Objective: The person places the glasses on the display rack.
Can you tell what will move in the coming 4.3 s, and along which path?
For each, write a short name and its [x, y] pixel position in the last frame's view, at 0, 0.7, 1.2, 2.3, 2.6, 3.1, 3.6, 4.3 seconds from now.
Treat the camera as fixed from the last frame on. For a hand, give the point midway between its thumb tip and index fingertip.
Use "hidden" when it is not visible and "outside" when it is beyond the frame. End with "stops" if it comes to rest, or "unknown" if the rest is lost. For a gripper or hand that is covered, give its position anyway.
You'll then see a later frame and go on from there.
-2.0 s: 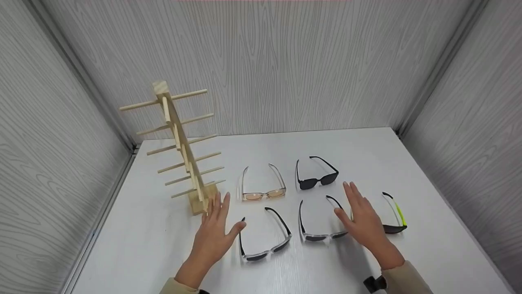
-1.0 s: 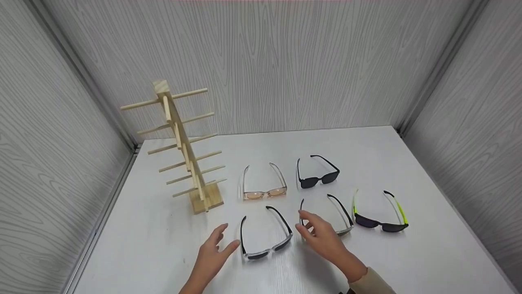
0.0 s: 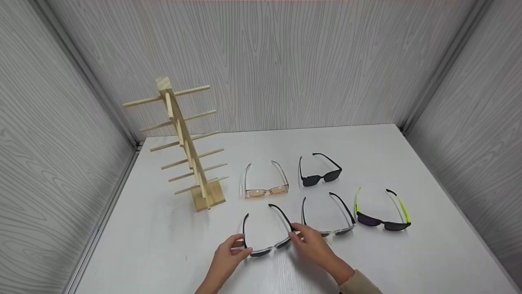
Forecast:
clear-framed sunglasses with purple lenses and black arms: [273, 247] [273, 247] [270, 247] [257, 236] [254, 233] [245, 228] [234, 223] [224, 218]
left hand: [246, 238] [247, 238] [244, 239] [230, 227] [227, 227] [217, 223] [206, 218] [196, 214]
right hand: [286, 225] [286, 224] [283, 225] [270, 215] [266, 212] [257, 206] [246, 201] [235, 196]

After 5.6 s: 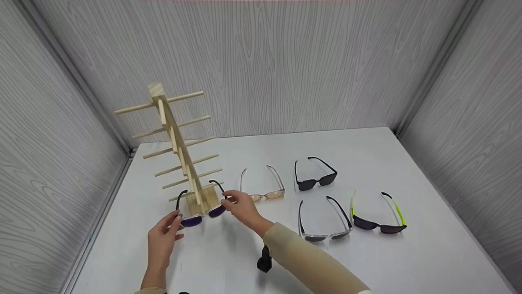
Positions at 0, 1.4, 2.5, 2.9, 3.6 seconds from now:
left hand: [177, 209] [177, 206] [172, 212] [178, 214] [189, 214]
right hand: [218, 194] [217, 192] [229, 193] [232, 194] [246, 193]

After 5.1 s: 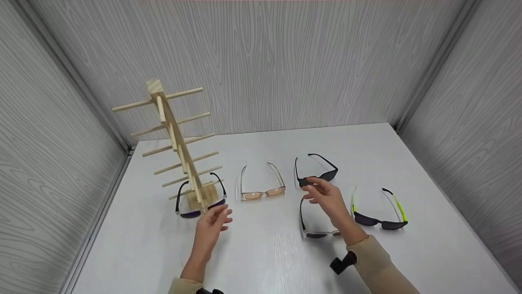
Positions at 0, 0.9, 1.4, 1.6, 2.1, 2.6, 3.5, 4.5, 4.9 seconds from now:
left hand: [224, 204] [245, 202] [260, 203] [267, 205] [282, 210] [290, 214] [302, 220] stops
right hand: [303, 179] [329, 184] [342, 193] [349, 198] [354, 207] [353, 213] [351, 216] [347, 218] [345, 218]

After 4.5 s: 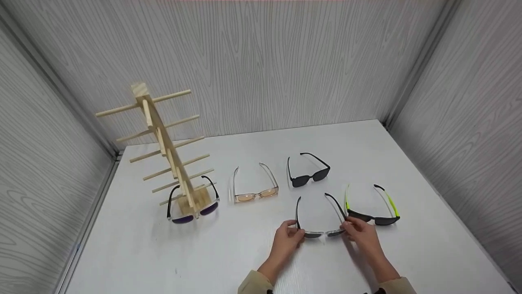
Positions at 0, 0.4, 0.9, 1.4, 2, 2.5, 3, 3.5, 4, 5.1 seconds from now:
clear-framed sunglasses with dark lenses and black arms: [324, 233] [323, 233] [321, 232] [323, 230] [318, 226] [314, 225] [306, 223] [297, 219] [288, 214] [266, 212]
left hand: [297, 221] [295, 220] [294, 220] [295, 217] [290, 214] [285, 213] [276, 212] [268, 209] [258, 205] [234, 204]
right hand: [341, 216] [339, 216] [338, 216] [340, 213] [337, 210] [331, 208] [323, 205] [314, 201] [305, 195] [283, 190]

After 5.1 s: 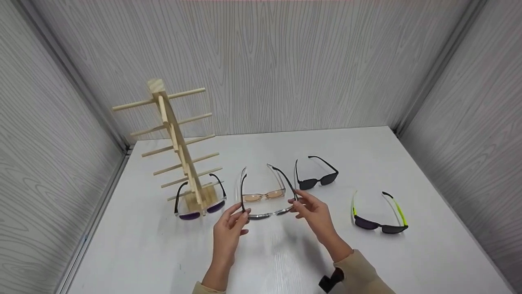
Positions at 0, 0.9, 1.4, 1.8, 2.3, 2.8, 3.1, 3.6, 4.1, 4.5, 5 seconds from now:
clear-framed sunglasses with dark lenses and black arms: [273, 213] [253, 213] [242, 212] [235, 211] [223, 209] [213, 205] [207, 201] [202, 200] stops
left hand: [241, 203] [221, 206] [208, 206] [199, 206] [186, 206] [178, 201] [172, 197] [168, 195] stops
right hand: [291, 192] [271, 189] [260, 188] [251, 186] [239, 185] [231, 182] [226, 180] [221, 178] stops

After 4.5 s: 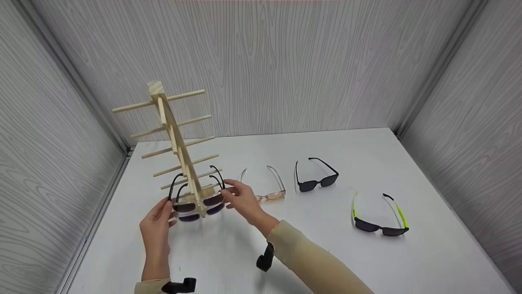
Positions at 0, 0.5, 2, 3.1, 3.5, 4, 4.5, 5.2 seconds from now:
left hand: [167, 196] [167, 196] [180, 213] [206, 216] [216, 216] [230, 213] [236, 211] [237, 207]
right hand: [219, 182] [219, 183] [236, 195] [260, 204] [269, 205] [279, 202] [289, 199] [291, 194]

